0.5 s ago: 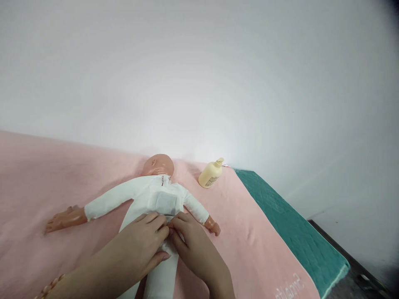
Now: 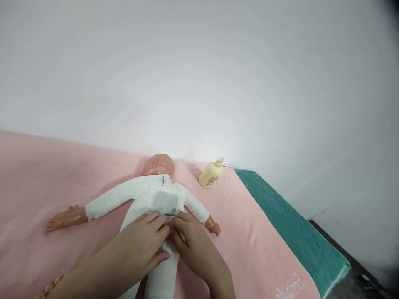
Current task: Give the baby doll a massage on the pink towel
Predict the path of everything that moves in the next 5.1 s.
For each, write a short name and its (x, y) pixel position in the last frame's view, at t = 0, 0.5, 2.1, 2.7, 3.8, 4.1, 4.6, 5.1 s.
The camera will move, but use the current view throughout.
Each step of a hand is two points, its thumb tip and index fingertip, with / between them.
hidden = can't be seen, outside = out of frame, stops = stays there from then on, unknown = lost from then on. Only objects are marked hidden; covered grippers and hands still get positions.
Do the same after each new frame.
right hand: (171, 230)/(159, 236) (172, 229)/(157, 236) (172, 227)/(163, 236) (172, 226)/(162, 233) (174, 216)/(166, 221) (174, 217)/(166, 203) (169, 217)/(167, 198) (169, 216)/(166, 198)

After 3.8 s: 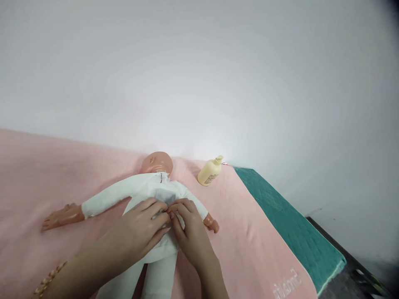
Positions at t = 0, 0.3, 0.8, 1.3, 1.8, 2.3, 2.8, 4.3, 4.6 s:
left hand: (166, 223)/(167, 226) (162, 217)/(169, 208) (163, 218)/(169, 201) (162, 217)/(168, 201) (163, 217)/(169, 200) (162, 217)/(170, 203) (161, 216)/(170, 203) (167, 264)/(159, 271) (167, 252)/(160, 261)
right hand: (172, 214)/(164, 219) (172, 215)/(165, 201) (168, 214)/(165, 196) (167, 214)/(165, 196) (167, 214)/(165, 195) (168, 214)/(165, 195) (168, 214)/(165, 195) (170, 260)/(163, 276) (170, 248)/(162, 267)

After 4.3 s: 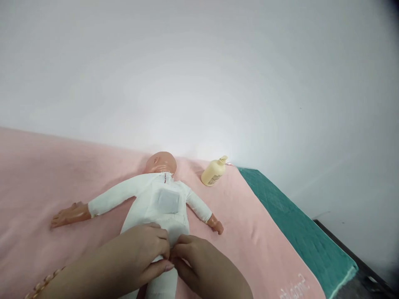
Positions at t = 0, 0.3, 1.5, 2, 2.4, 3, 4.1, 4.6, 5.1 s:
left hand: (172, 265)/(163, 272) (172, 254)/(165, 262) (169, 234)/(166, 246) (170, 232)/(167, 243) (169, 233)/(166, 243) (168, 225)/(166, 233) (163, 210)/(172, 205) (164, 212)/(172, 201) (164, 214)/(171, 203)
right hand: (174, 261)/(167, 277) (174, 249)/(167, 268) (175, 230)/(168, 245) (173, 228)/(168, 242) (174, 227)/(168, 240) (172, 222)/(168, 231) (177, 212)/(172, 200) (173, 213)/(171, 196) (173, 212)/(170, 195)

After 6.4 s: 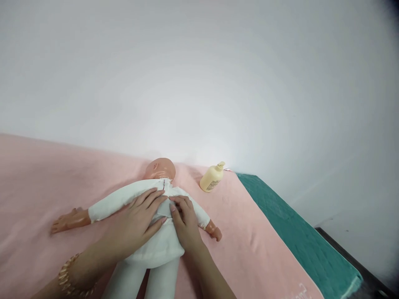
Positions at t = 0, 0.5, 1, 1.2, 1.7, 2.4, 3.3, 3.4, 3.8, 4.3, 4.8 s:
left hand: (163, 216)/(167, 199) (164, 217)/(166, 197) (163, 212)/(164, 197) (161, 208)/(163, 192) (160, 208)/(161, 191) (160, 208)/(161, 190) (162, 206)/(161, 218) (168, 218)/(162, 235) (167, 250)/(160, 262) (168, 248)/(159, 262) (168, 239)/(166, 250)
right hand: (173, 206)/(169, 199) (175, 210)/(172, 200) (173, 210)/(170, 200) (172, 212)/(172, 197) (169, 213)/(170, 197) (171, 213)/(171, 197) (178, 229)/(167, 239) (172, 241)/(162, 252) (178, 266)/(165, 265) (174, 253)/(166, 260) (178, 240)/(170, 249)

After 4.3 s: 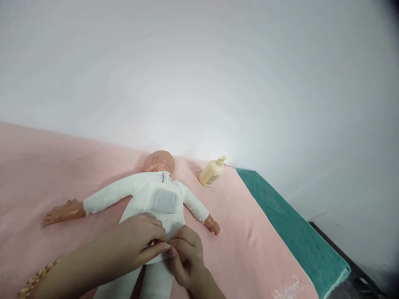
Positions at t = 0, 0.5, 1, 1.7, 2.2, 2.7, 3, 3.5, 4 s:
left hand: (166, 242)/(157, 255) (167, 233)/(164, 244) (169, 231)/(163, 241) (166, 220)/(165, 228) (167, 221)/(165, 227) stops
right hand: (172, 248)/(164, 254) (177, 234)/(168, 243) (176, 230)/(169, 241) (183, 225)/(172, 224) (182, 223)/(172, 222) (181, 221)/(171, 218) (181, 221)/(171, 217) (180, 221)/(172, 216) (183, 218)/(176, 213)

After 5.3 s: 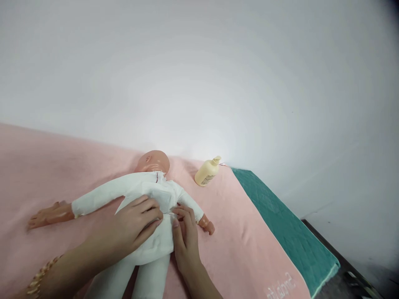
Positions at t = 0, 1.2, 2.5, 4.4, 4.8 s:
left hand: (158, 219)/(161, 226) (155, 208)/(158, 191) (153, 208)/(154, 186) (159, 234)/(154, 238) (156, 236)/(153, 246)
right hand: (176, 219)/(170, 213) (166, 193)/(159, 199) (160, 206)/(158, 189) (159, 236)/(158, 248) (159, 248)/(167, 261)

